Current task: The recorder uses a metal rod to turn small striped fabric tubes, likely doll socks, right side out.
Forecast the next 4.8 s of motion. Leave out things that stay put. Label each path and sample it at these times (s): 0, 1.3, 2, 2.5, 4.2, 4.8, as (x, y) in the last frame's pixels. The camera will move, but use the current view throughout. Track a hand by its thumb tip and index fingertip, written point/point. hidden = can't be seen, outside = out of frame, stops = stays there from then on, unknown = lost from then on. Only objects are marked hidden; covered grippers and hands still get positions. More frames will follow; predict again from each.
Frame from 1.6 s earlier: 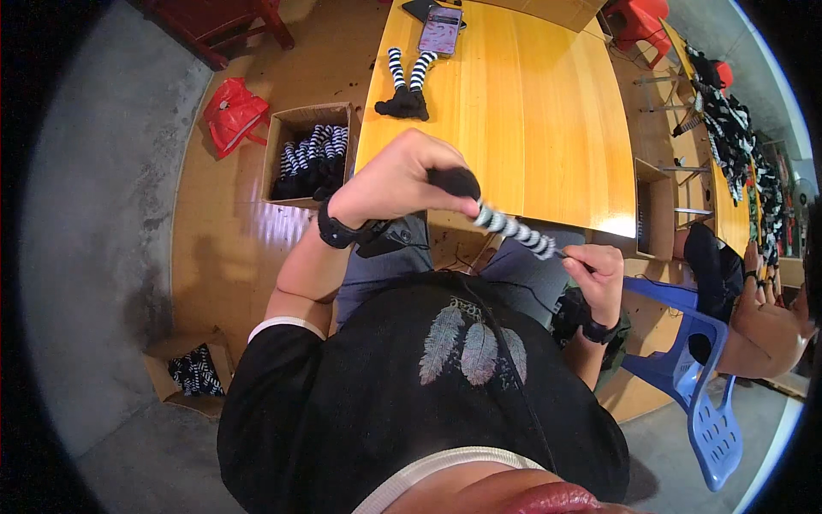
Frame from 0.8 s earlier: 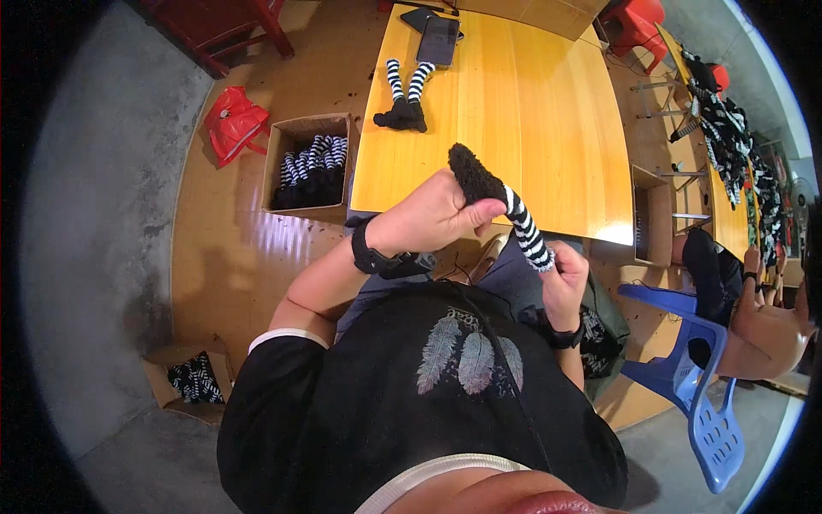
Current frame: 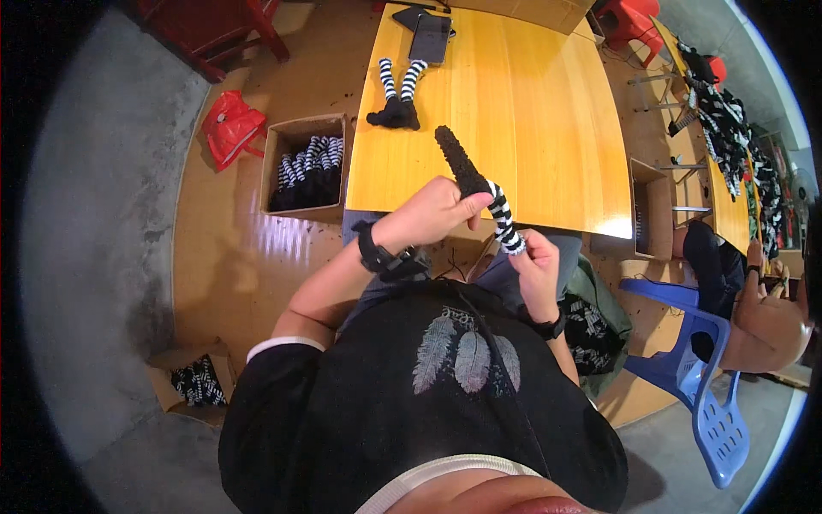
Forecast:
black-and-white striped doll sock: (487, 193) (397, 97) hidden hidden hidden hidden
small bunch of striped doll socks: (398, 99) (406, 100) (303, 102) (321, 167) hidden hidden
thin metal rod: hidden (551, 163) (494, 125) stops
large bunch of inside-out striped socks: hidden hidden hidden hidden (572, 326) (606, 331)
left hand: (487, 199)/(469, 223) (394, 107)/(380, 106) (310, 109)/(308, 109) (332, 188)/(314, 182) (285, 186)/(275, 164) (294, 185)/(288, 170)
right hand: (509, 245)/(506, 245) (554, 202)/(557, 191) (544, 187)/(544, 184) (588, 229)/(593, 219) (575, 308)/(582, 313) (594, 350)/(610, 348)

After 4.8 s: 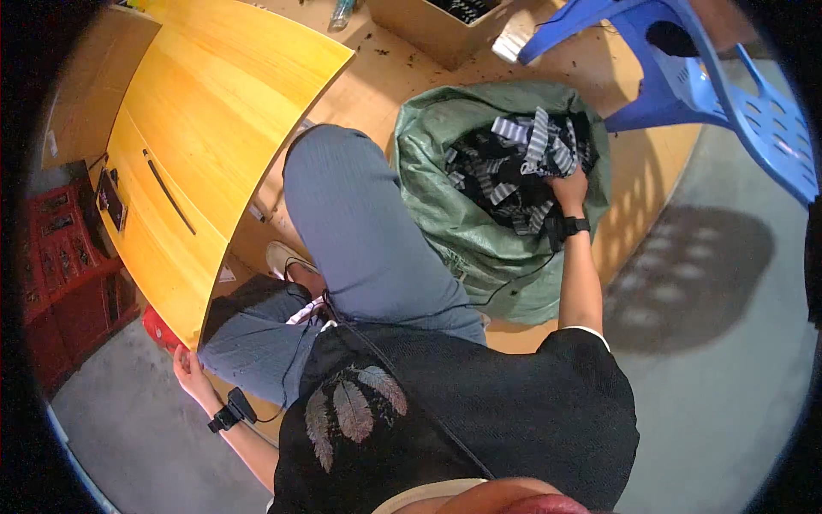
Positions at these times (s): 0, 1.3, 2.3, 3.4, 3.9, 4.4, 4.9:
large bunch of inside-out striped socks: (542, 146) (137, 86) (152, 122) stops
black-and-white striped doll sock: hidden hidden (217, 116) (181, 233) (197, 221) (195, 221) (202, 227)
left hand: (189, 352)/(180, 346) (201, 362)/(193, 353) (231, 205)/(207, 193) (182, 261)/(181, 243) (197, 249)/(197, 239) (211, 248)/(212, 244) (201, 238)/(199, 237)
right hand: (547, 176)/(566, 157) (156, 44)/(158, 9) (236, 124)/(245, 105) (200, 258)/(186, 251) (205, 255)/(196, 246) (216, 230)/(219, 224) (213, 238)/(204, 228)

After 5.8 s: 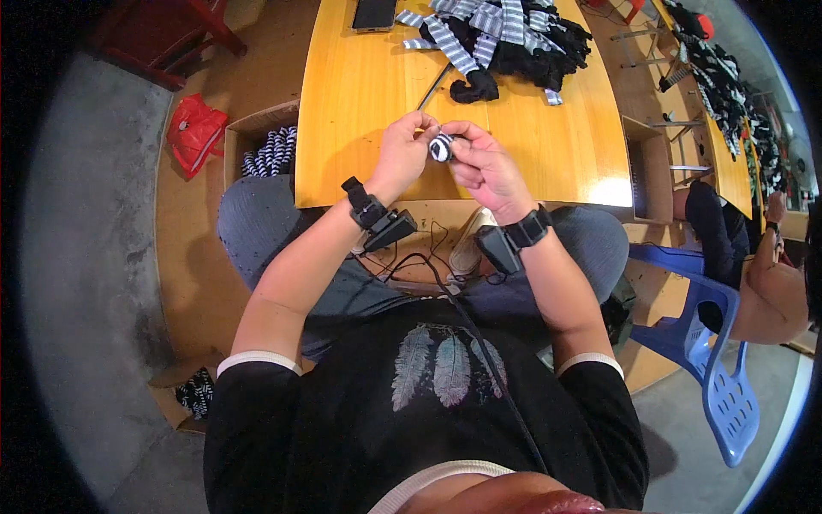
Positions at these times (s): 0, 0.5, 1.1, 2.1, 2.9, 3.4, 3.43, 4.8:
black-and-white striped doll sock: (442, 146) (446, 133) (452, 133) (463, 138) (447, 152) (458, 139) (455, 140) (443, 145)
right hand: (459, 147)/(454, 128) (455, 148)/(454, 124) (463, 145)/(461, 138) (466, 139)/(458, 134) (463, 140)/(468, 145) (479, 130)/(484, 135) (476, 131)/(482, 137) (476, 132)/(468, 130)

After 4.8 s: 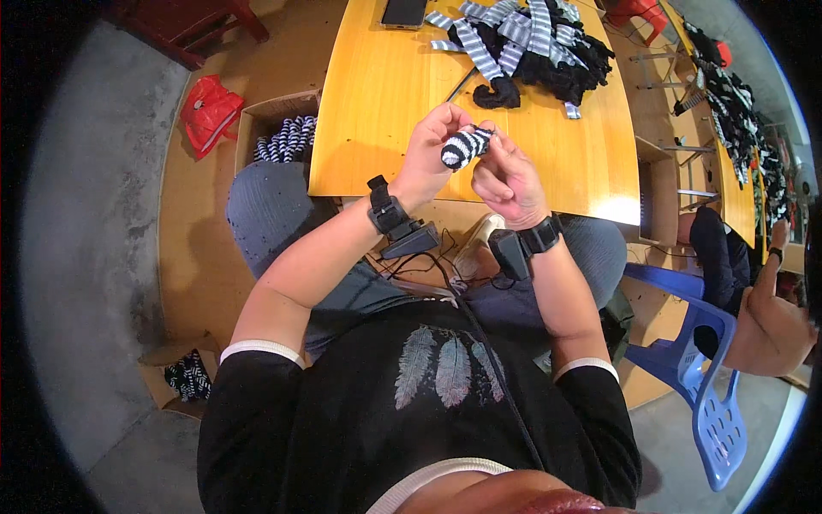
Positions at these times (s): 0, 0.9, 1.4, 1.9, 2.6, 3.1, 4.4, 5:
thin metal rod: (460, 85) (473, 119) (480, 142) (431, 179) (432, 162) (445, 173) (444, 161) (415, 147)
black-and-white striped doll sock: (464, 146) (399, 90) (398, 81) (390, 82) (415, 92) (423, 85) (414, 100) (369, 87)
left hand: (472, 128)/(470, 129) (391, 52)/(408, 74) (379, 47)/(402, 64) (383, 45)/(394, 61) (413, 59)/(431, 85) (448, 85)/(459, 109) (414, 62)/(441, 84) (339, 33)/(365, 46)
right hand: (497, 137)/(489, 135) (464, 88)/(470, 79) (486, 126)/(473, 118) (441, 178)/(432, 194) (439, 178)/(432, 191) (458, 158)/(443, 167) (457, 162)/(443, 172) (443, 176)/(436, 194)

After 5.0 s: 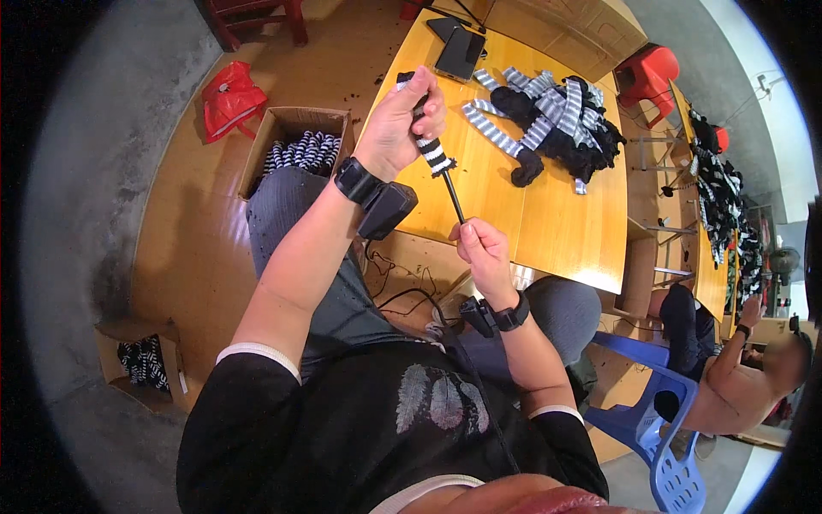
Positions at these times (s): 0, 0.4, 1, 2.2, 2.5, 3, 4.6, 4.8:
thin metal rod: (452, 195) (451, 197) (484, 230) (503, 258) (493, 225) hidden (498, 216) (498, 222)
black-and-white striped doll sock: (425, 128) (419, 128) (476, 142) (477, 156) (452, 139) (480, 166) (468, 144) (460, 155)
left hand: (415, 69)/(433, 89) (414, 68)/(429, 85) (493, 140)/(494, 170) (474, 124)/(476, 143) (436, 88)/(442, 120) (490, 168)/(452, 180) (438, 117)/(436, 125) (453, 131)/(440, 139)
right hand: (465, 226)/(453, 241) (465, 227)/(454, 245) (477, 213)/(463, 223) (490, 218)/(474, 232) (477, 223)/(466, 233) (485, 218)/(472, 228) (498, 220)/(486, 239) (491, 223)/(479, 240)

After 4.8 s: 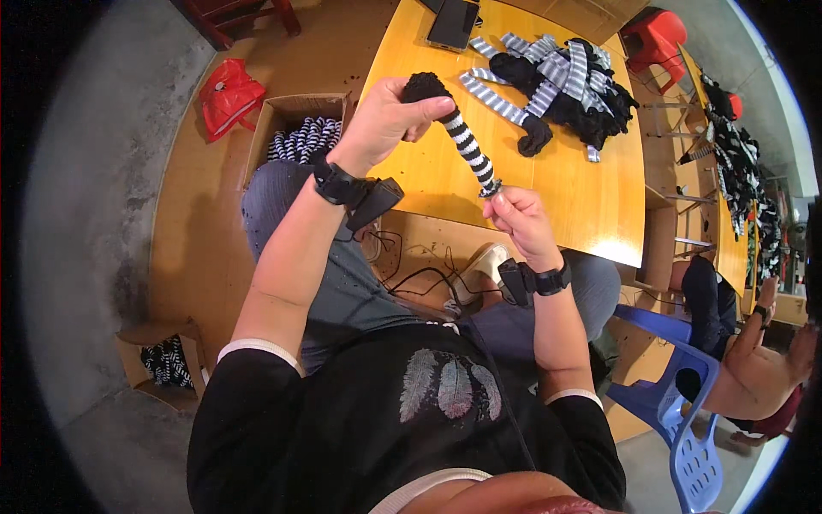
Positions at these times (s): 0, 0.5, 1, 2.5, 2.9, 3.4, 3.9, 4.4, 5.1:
thin metal rod: (497, 195) (498, 187) (512, 185) (574, 167) (585, 177) (596, 196) stops
black-and-white striped doll sock: (457, 126) (462, 107) (467, 114) (435, 89) (456, 104) (420, 80) stops
black-and-white striped doll sock: (507, 111) (507, 111) (507, 111) (507, 111) (507, 111) (511, 126) (484, 155) (505, 189) (508, 180)
left hand: (446, 101)/(434, 111) (438, 68)/(441, 94) (439, 72)/(470, 94) (434, 105)/(441, 121) (473, 158)/(471, 124) (438, 120)/(430, 97) (471, 132)/(471, 129) (511, 193)/(502, 207) (504, 167)/(499, 173)
right hand: (498, 195)/(487, 214) (485, 189)/(487, 200) (513, 188)/(499, 213) (564, 186)/(568, 184) (578, 187)/(585, 183) (527, 153)/(531, 144) (474, 205)/(475, 195) (539, 190)/(532, 181) (507, 181)/(511, 169)

